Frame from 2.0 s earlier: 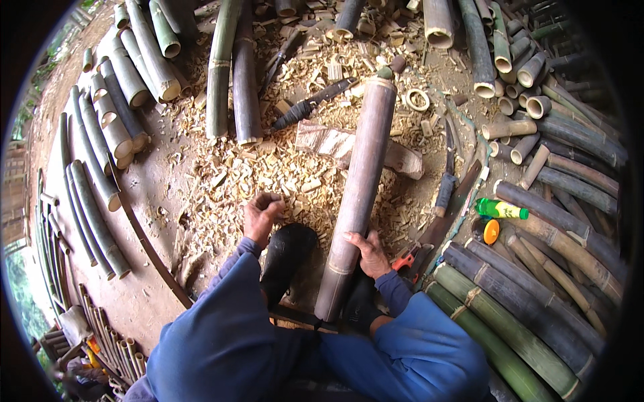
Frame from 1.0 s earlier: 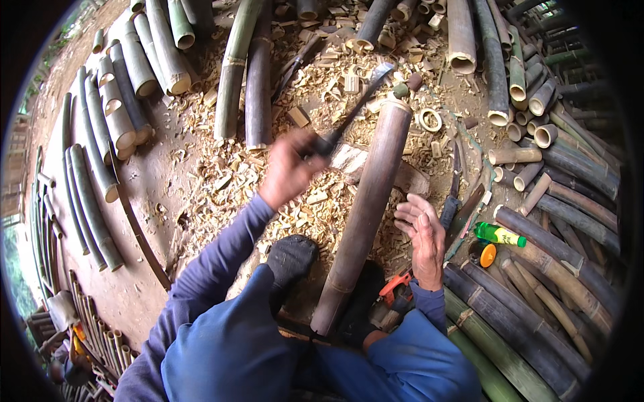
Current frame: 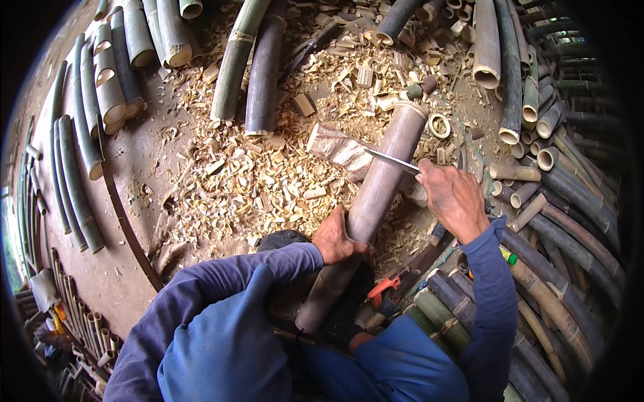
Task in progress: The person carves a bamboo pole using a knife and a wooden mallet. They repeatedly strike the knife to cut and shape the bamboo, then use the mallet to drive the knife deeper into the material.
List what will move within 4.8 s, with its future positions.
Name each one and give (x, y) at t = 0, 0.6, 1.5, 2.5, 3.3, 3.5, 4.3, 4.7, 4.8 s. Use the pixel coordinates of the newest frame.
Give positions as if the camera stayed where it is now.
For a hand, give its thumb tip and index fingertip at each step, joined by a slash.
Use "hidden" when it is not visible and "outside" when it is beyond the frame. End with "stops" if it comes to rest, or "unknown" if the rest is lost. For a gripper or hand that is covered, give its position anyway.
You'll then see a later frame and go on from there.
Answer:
knife with black wrapped handle: (394, 162) (464, 206) (521, 338) (519, 285) (519, 290) (519, 289) (513, 287) (512, 289) (510, 283)
thick purplish-brown bamboo pole: (369, 213) (364, 213) (350, 215) (348, 189) (361, 198) (357, 204) (352, 201) (358, 206) (353, 202)
left hand: (368, 248)/(347, 215) (364, 249)/(345, 220) (333, 285)/(319, 257) (344, 211)/(322, 194) (371, 213)/(350, 187) (365, 217)/(354, 194) (362, 212)/(355, 196) (366, 215)/(357, 196) (363, 211)/(352, 192)
right hand: (428, 177)/(431, 172) (473, 221)/(475, 217) (505, 358)/(502, 354) (506, 335)/(513, 314) (503, 335)/(505, 319) (502, 333)/(505, 317) (499, 339)/(500, 323) (499, 337)/(501, 318) (499, 333)/(503, 312)

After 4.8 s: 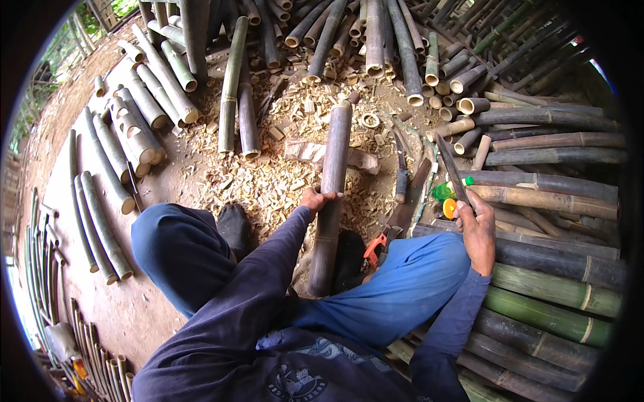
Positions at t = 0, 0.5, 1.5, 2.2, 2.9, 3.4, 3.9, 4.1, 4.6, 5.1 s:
knife with black wrapped handle: (455, 177) (453, 174) (455, 179) (450, 176) (450, 173) stops
thick purplish-brown bamboo pole: (331, 196) (331, 197) (337, 202) (335, 156) (325, 151) (337, 182) (325, 183) (328, 194) (335, 199) (334, 201)
left hand: (338, 196)/(329, 191) (337, 197)/(327, 194) (345, 245)/(315, 231) (319, 165)/(340, 174) (315, 161)/(336, 170) (333, 205)/(344, 206) (341, 217)/(332, 205) (338, 239)/(325, 227) (343, 230)/(322, 221) (331, 230)/(330, 222)

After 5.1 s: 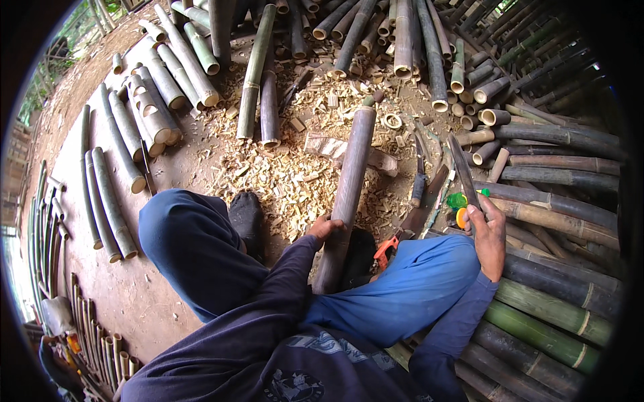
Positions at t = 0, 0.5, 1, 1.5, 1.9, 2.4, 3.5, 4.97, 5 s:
knife with black wrapped handle: (466, 181) (467, 181) (466, 179) (470, 184) (473, 194) (473, 195) (392, 160) (363, 177) (364, 176)
left hand: (342, 227)/(342, 219) (344, 227)/(342, 218) (350, 230)/(333, 214) (358, 220)/(335, 211) (361, 215)/(342, 210) (366, 213)/(340, 205) (362, 214)/(351, 205) (364, 218)/(342, 209) (364, 218)/(342, 208)
right hand: (471, 207)/(467, 194) (471, 207)/(466, 197) (470, 206)/(466, 195) (474, 212)/(471, 205) (479, 215)/(474, 218) (477, 216)/(471, 214) (403, 168)/(403, 172) (380, 181)/(379, 177) (380, 180)/(380, 176)

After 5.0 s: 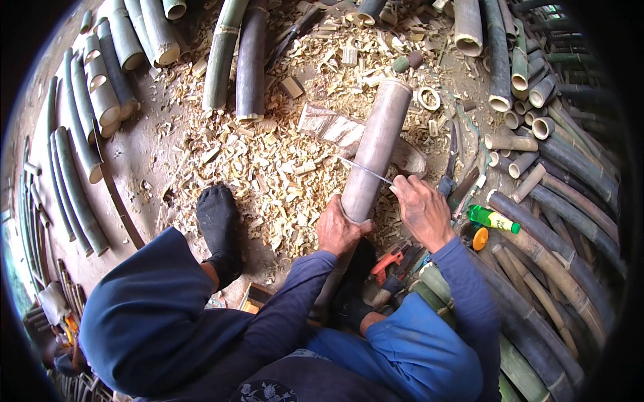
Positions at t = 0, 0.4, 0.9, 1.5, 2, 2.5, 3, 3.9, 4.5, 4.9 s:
knife with black wrapped handle: (379, 178) (417, 190) (392, 150) (395, 138) (396, 136) (394, 139) (443, 168) (449, 304) (444, 268) (406, 178)
left hand: (368, 223)/(343, 205) (366, 220)/(342, 201) (366, 220)/(342, 201) (366, 222)/(344, 203) (367, 221)/(341, 195) (366, 221)/(340, 195) (364, 217)/(344, 195) (374, 177)/(352, 155) (376, 185)/(352, 166) (355, 174)/(330, 173)
right hand: (401, 189)/(402, 184) (440, 205)/(441, 198) (417, 171)/(411, 146) (411, 147)/(422, 153) (414, 149)/(422, 150) (413, 151)/(422, 153) (458, 180)/(463, 179) (421, 306)/(411, 300) (425, 280)/(413, 271) (394, 196)/(411, 183)

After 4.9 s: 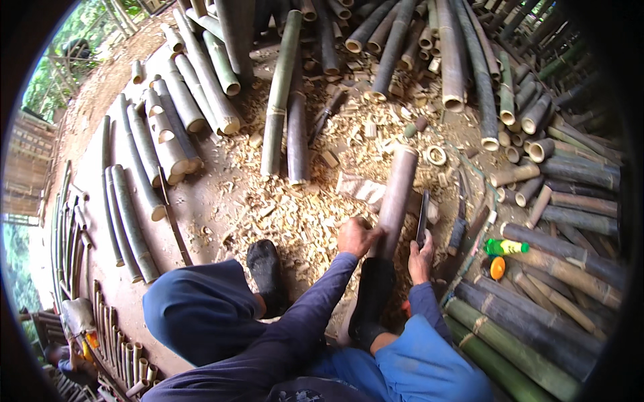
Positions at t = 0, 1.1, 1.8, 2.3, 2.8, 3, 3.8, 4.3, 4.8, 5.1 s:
knife with black wrapped handle: (422, 225) (423, 244) (439, 225) (426, 207) (408, 199) (400, 195) (366, 181) (334, 144) (368, 177) (373, 183)
dark gray bamboo pole with pale node: (296, 116) (365, 183) (506, 233) (481, 224) (489, 213) (334, 67) (261, 145) stops
wooden club mallet: hidden hidden hidden hidden hidden hidden hidden hidden (457, 323) (491, 238)
left hand: (380, 227)/(360, 229) (328, 187)/(350, 160) (503, 261)/(521, 209) (496, 236)/(507, 203) (489, 233)/(503, 184) (348, 134)/(329, 108) (358, 210)/(358, 206) (338, 168)/(332, 177) (358, 177)/(343, 173) (364, 182)/(345, 177)
right hand: (414, 243)/(428, 230) (461, 231)/(471, 192) (421, 237)/(433, 232) (423, 241)/(431, 235) (439, 251)/(441, 245) (456, 250)/(457, 244) (409, 241)/(416, 228) (362, 377)/(366, 373) (448, 334)/(444, 329) (488, 277)/(474, 262)

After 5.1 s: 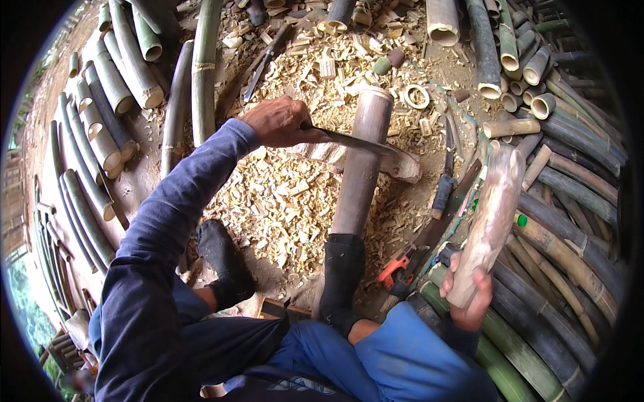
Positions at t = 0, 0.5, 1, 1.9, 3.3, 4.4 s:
knife with black wrapped handle: (337, 138) (341, 140) (344, 140) (342, 143) (319, 187) (321, 180)
wooden club mallet: (490, 223) (491, 177) (394, 138) (375, 137) (469, 192) (351, 277)
left hand: (322, 140)/(298, 134) (323, 140)/(299, 134) (327, 143)/(304, 132) (332, 148)/(309, 137) (296, 189)/(287, 177) (288, 177)/(286, 176)
right hand: (481, 278)/(465, 247) (475, 236)/(468, 207) (422, 179)/(433, 144) (409, 168)/(426, 136) (452, 221)/(451, 213) (402, 231)/(390, 220)

